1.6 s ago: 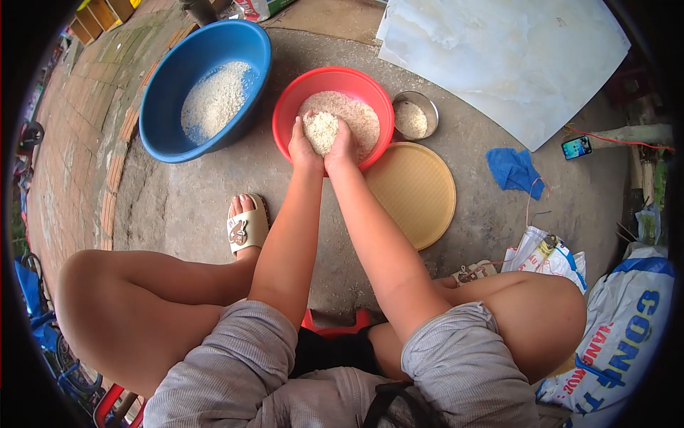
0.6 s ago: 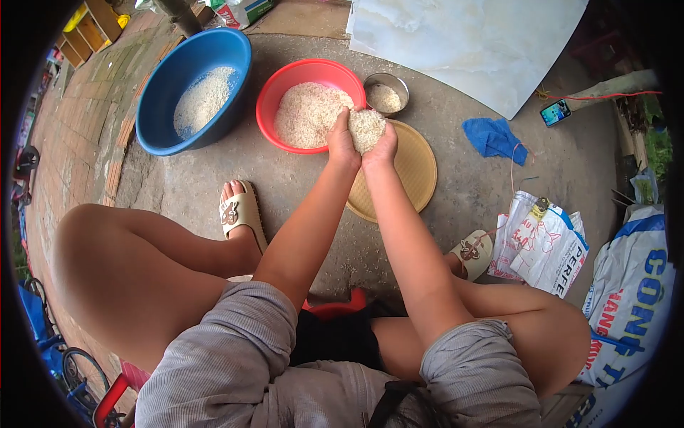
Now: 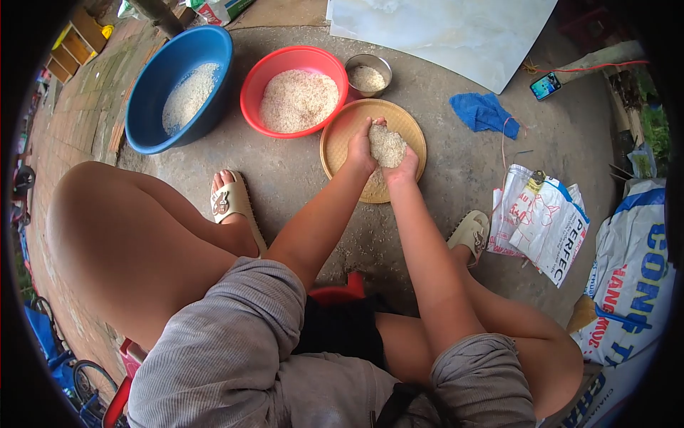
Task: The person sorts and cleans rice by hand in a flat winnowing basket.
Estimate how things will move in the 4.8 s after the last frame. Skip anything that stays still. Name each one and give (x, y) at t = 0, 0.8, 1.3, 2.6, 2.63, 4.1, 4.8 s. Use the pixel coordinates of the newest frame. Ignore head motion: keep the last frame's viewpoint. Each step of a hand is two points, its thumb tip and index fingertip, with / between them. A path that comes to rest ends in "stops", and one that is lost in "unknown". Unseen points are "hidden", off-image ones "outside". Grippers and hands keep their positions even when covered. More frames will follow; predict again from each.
round woven winnowing basket: (373, 151) (373, 151) (373, 151) (373, 151) (373, 151) (397, 168) (346, 164)
handful of rice grains: (387, 147) (377, 160) (375, 161) (374, 151) (374, 151) (399, 170) (346, 166)
left hand: (368, 118)/(381, 119) (397, 100)/(405, 109) (404, 124)/(397, 124) (368, 139)/(365, 117) (369, 141)/(366, 119) (351, 144)/(340, 152) (304, 146)/(298, 158)
right hand: (403, 139)/(388, 127) (398, 149)/(389, 146) (392, 139)/(391, 135) (386, 157)/(397, 139) (386, 157)/(397, 139) (446, 177)/(446, 181) (404, 160)/(409, 167)

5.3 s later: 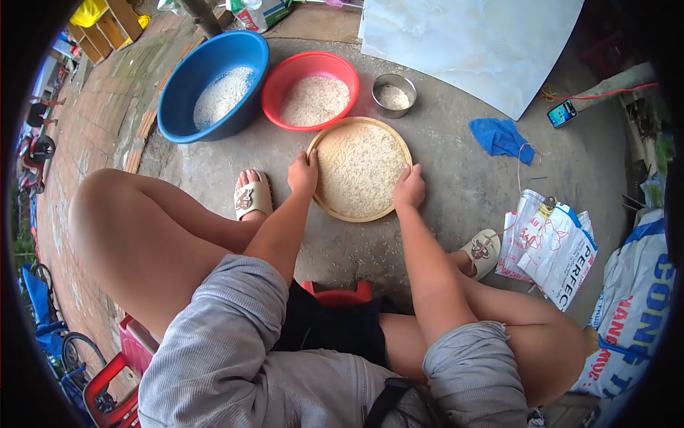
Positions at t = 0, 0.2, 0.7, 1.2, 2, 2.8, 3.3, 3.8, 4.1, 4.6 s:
round woven winnowing basket: (359, 169) (392, 173) (373, 169) (355, 168) (369, 175) stops
handful of rice grains: (362, 170) (392, 173) (374, 168) (358, 169) (369, 176) (375, 179) (372, 175) stops
left hand: (319, 150)/(312, 160) (349, 153)/(341, 163) (331, 151)/(325, 162) (317, 149)/(311, 161) (322, 153)/(317, 160) (380, 147)/(380, 140) (384, 207)/(385, 201) (392, 168)/(393, 163) (385, 154)/(384, 146) (367, 166)/(369, 146)
right hand: (411, 165)/(416, 171) (437, 171)/(440, 178) (422, 165)/(426, 171) (406, 165)/(409, 170) (412, 188)/(419, 180) (419, 182)/(425, 181) (419, 179)/(424, 179) (397, 155)/(387, 153) (400, 163)/(390, 160) (423, 87)/(424, 101)

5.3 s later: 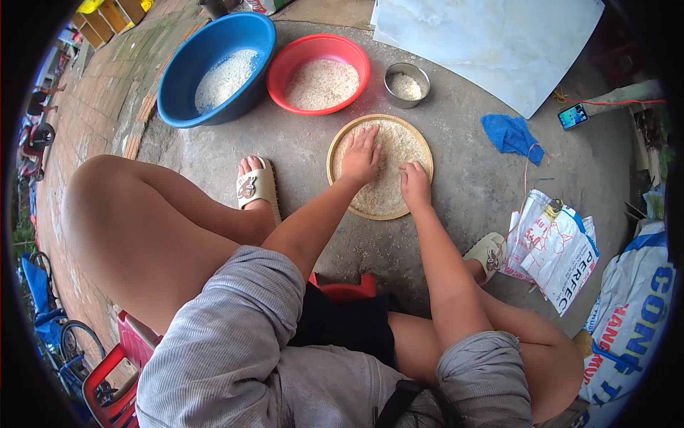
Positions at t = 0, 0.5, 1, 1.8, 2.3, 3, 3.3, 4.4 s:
left hand: (381, 148)/(380, 128) (361, 125)/(375, 127) (378, 135)/(390, 139) (371, 134)/(382, 136) (379, 128)/(388, 133) (370, 128)/(382, 131) (364, 140)/(377, 141) (412, 137)/(413, 141)
right hand: (401, 172)/(401, 164) (398, 175)/(406, 163) (388, 153)/(395, 142) (401, 185)/(407, 176) (397, 165)/(409, 156) (394, 176)/(403, 163) (387, 157)/(393, 156) (423, 137)/(411, 133)

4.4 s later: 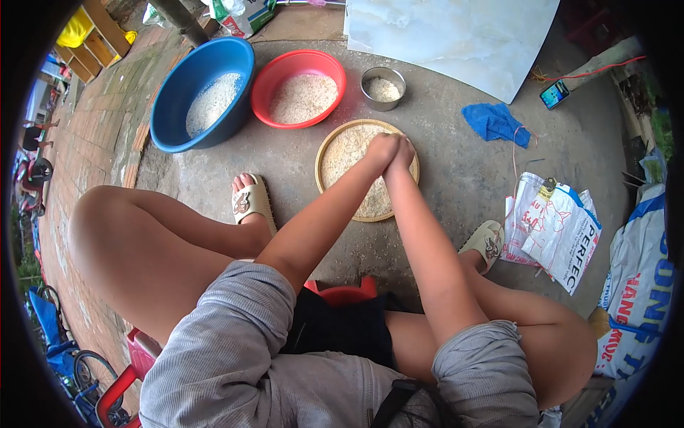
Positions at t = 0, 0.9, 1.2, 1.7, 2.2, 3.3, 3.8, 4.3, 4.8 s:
round woven winnowing basket: (368, 170) (368, 170) (368, 170) (368, 170) (368, 170) (367, 170) (342, 120) (293, 72) (174, 97)
handful of rice grains: (364, 170) (365, 168) (362, 163) (368, 169) (364, 166) (364, 169) (337, 121) (282, 69) (175, 93)
left hand: (392, 136)/(395, 140) (354, 163)/(363, 143) (388, 169)/(399, 147) (362, 163)/(371, 149) (376, 156)/(375, 137) (324, 155)/(315, 151) (295, 109)/(297, 103) (236, 91)/(242, 85) (154, 113)/(142, 111)
right hand: (404, 135)/(392, 133) (396, 157)/(381, 165) (398, 156)/(386, 159) (398, 159)/(391, 168) (401, 153)/(396, 154) (415, 170)/(421, 166) (408, 115)/(409, 112) (383, 144)/(389, 139) (355, 160)/(368, 141)

